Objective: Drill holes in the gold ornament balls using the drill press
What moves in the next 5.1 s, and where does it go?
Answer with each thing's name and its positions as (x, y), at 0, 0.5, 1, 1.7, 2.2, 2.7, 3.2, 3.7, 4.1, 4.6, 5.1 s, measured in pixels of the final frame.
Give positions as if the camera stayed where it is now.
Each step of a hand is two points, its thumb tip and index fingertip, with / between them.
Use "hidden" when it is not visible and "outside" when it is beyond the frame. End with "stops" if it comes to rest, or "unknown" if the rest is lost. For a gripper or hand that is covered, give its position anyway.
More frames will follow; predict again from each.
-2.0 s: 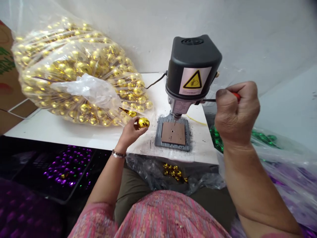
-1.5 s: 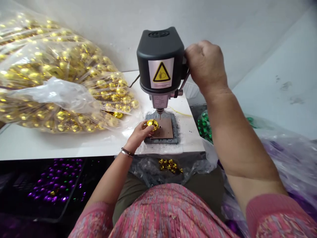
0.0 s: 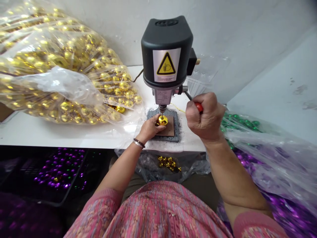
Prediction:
drill press lever with red handle: (193, 100) (191, 105) (190, 106) (198, 83) (198, 83) (197, 86) (198, 81) (194, 71) (196, 71) (195, 99) (191, 104)
gold ornament ball: (162, 121) (163, 120) (164, 121) (160, 175) hidden hidden hidden hidden hidden hidden hidden
gold ornament ball: hidden hidden hidden hidden hidden (129, 118) (155, 120) (159, 121) (162, 121) stops
left hand: (165, 127)/(161, 114) (165, 127)/(162, 114) (165, 127)/(162, 114) (141, 129)/(144, 123) (132, 108)/(131, 103) (132, 120)/(131, 113) (157, 121)/(156, 117) unknown
right hand: (187, 103)/(189, 105) (188, 108)/(189, 109) (191, 107)/(191, 110) (202, 66)/(205, 77) (198, 72)/(202, 81) (199, 75)/(203, 85) (196, 62)/(203, 75) (200, 35)/(206, 52) (200, 41)/(209, 54) (190, 99)/(194, 101) (188, 108)/(189, 108)

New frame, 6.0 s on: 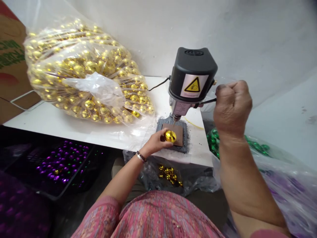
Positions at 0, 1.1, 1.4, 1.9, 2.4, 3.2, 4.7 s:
drill press lever with red handle: (217, 99) (216, 101) (217, 101) (217, 101) (217, 103) (209, 116) (216, 105)
gold ornament ball: hidden (160, 131) (171, 128) (177, 129) (177, 129) (175, 129) (171, 167)
left hand: (172, 145)/(172, 130) (159, 134)/(154, 126) (169, 133)/(166, 122) (169, 134)/(172, 122) (175, 134)/(172, 122) (176, 135)/(173, 123) (145, 122)/(148, 118)
right hand: (223, 83)/(224, 94) (222, 90)/(223, 100) (220, 89)/(216, 98) (217, 89)/(215, 98) (217, 93)/(216, 101) (206, 118)/(207, 120) (221, 95)/(221, 103)

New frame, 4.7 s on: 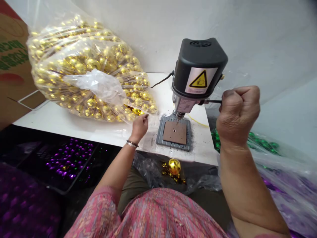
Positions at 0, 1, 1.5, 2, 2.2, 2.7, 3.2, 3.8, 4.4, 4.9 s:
drill press lever with red handle: (223, 102) (224, 98) (221, 85) (221, 86) (220, 87) (217, 85) (217, 84) (221, 103) (212, 115) (209, 118)
gold ornament ball: hidden (171, 128) (179, 125) (181, 125) (180, 125) (180, 127) (184, 127) (181, 127) (179, 128) (177, 127)
left hand: (147, 120)/(150, 116) (168, 126)/(166, 121) (173, 126)/(171, 119) (175, 127)/(173, 119) (174, 126)/(172, 119) (173, 126)/(169, 119) (176, 130)/(172, 120) (178, 132)/(175, 120) stops
right hand: (230, 91)/(228, 100) (230, 83)/(232, 95) (232, 57)/(236, 73) (234, 57)/(238, 73) (232, 58)/(238, 75) (235, 51)/(232, 68) (234, 50)/(233, 66) (218, 98)/(226, 103) (208, 118)/(208, 118) (207, 123)/(207, 123)

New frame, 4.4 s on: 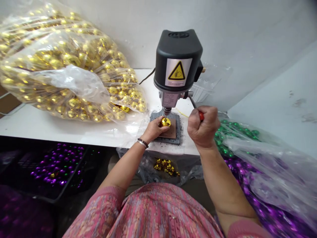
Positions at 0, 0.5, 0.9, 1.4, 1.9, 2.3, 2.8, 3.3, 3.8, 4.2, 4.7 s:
drill press lever with red handle: (196, 108) (193, 111) (203, 93) (203, 93) (203, 95) (202, 95) (204, 90) (200, 80) (204, 83) (198, 105) (195, 108)
gold ornament ball: (166, 123) (164, 122) (161, 127) (166, 178) hidden hidden hidden hidden hidden hidden hidden
gold ornament ball: hidden hidden hidden hidden hidden (142, 127) (162, 121) (165, 120) stops
left hand: (168, 128)/(166, 116) (168, 128)/(166, 116) (167, 133)/(166, 121) (136, 111)/(139, 110) (142, 116)/(141, 112) (142, 125)/(144, 118) (162, 123)/(161, 120) (163, 125)/(161, 116) (165, 129)/(165, 116) stops
right hand: (192, 112)/(193, 111) (192, 116)/(192, 116) (208, 81)/(207, 92) (205, 83)/(206, 93) (206, 86)/(204, 95) (206, 86)/(206, 95) (205, 76)/(205, 88) (205, 49)/(215, 61) (204, 65)/(215, 75) (194, 105)/(195, 107) (192, 112)/(194, 112)

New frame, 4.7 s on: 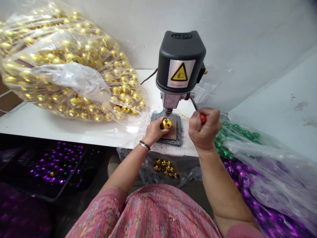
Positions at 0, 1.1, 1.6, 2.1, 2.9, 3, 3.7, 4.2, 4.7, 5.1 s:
drill press lever with red handle: (197, 110) (206, 99) (204, 99) (204, 99) (203, 79) (203, 79) (202, 80) (200, 106) (197, 110) (194, 112)
gold ornament ball: (166, 124) (162, 136) (168, 177) hidden hidden hidden hidden hidden hidden hidden
gold ornament ball: hidden hidden hidden (140, 116) (156, 125) (159, 124) (166, 124) stops
left hand: (167, 130)/(166, 117) (164, 142)/(164, 127) (135, 120)/(139, 116) (138, 120)/(137, 112) (159, 127)/(156, 120) (161, 127)/(158, 119) (167, 130)/(166, 117) stops
right hand: (194, 114)/(195, 114) (209, 91)/(206, 96) (206, 92)/(206, 97) (206, 92)/(206, 99) (212, 50)/(207, 66) (212, 50)/(208, 65) (212, 48)/(215, 64) (197, 105)/(201, 109) (194, 114)/(195, 114) (193, 119)/(193, 120)

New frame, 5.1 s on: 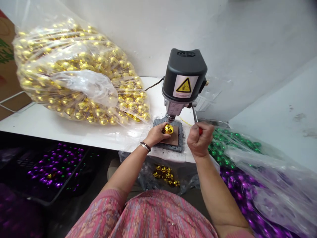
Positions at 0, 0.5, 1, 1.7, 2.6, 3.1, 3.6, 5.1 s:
drill press lever with red handle: (196, 119) (209, 99) (209, 100) (208, 93) (203, 90) (203, 90) (207, 106) (203, 114)
gold ornament ball: (169, 129) (167, 143) hidden hidden hidden hidden hidden hidden
gold ornament ball: hidden hidden hidden (153, 134) (164, 128) (167, 128) stops
left hand: (170, 136)/(169, 124) (166, 149)/(168, 134) (144, 119)/(147, 113) (152, 136)/(153, 129) (164, 132)/(163, 124) (169, 134)/(169, 123) stops
right hand: (195, 125)/(195, 126) (215, 83)/(214, 95) (212, 86)/(212, 98) (213, 76)/(214, 86) (210, 61)/(215, 74) (210, 61)/(218, 74) (203, 101)/(210, 107) (206, 111)/(203, 116)

